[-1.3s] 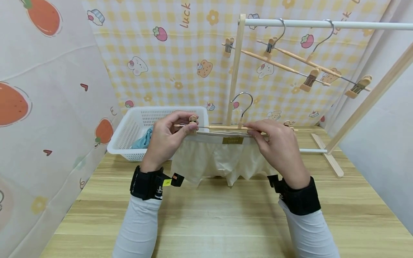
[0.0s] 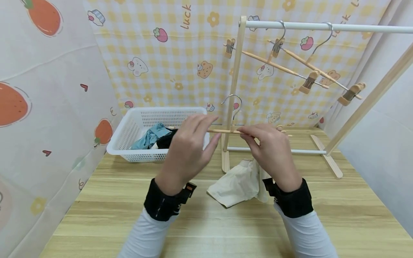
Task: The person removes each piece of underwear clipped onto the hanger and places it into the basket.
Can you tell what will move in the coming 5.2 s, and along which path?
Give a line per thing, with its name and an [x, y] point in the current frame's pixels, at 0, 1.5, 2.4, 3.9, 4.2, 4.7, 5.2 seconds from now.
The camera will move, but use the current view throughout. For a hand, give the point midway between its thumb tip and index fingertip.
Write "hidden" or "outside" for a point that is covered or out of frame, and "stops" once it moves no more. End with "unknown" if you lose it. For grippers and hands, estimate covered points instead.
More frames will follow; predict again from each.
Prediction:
wooden clip hanger: [232, 131] [218, 131] [219, 132] [247, 129] [258, 126] stops
cream underwear: [241, 182] [248, 174] [256, 186] [256, 186] [256, 186] [255, 183] [257, 198]
left hand: [217, 126] [217, 131] [218, 131] [241, 151] [261, 170] [266, 199] [245, 189]
right hand: [238, 134] [265, 127] [267, 126] [256, 133] [267, 129] stops

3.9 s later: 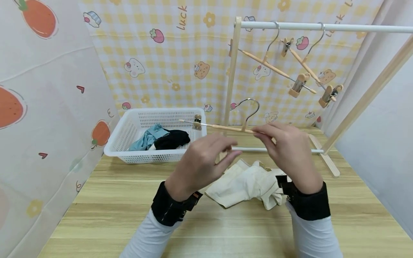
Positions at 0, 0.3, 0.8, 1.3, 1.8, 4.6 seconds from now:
wooden clip hanger: [243, 129] [255, 125] [251, 128] [254, 128] [258, 126] hidden
cream underwear: [248, 185] [248, 185] [252, 182] [254, 197] [221, 145] [144, 134]
left hand: [237, 150] [258, 169] [264, 198] [243, 188] [207, 136] unknown
right hand: [252, 133] [263, 129] [260, 131] [262, 131] [267, 129] unknown

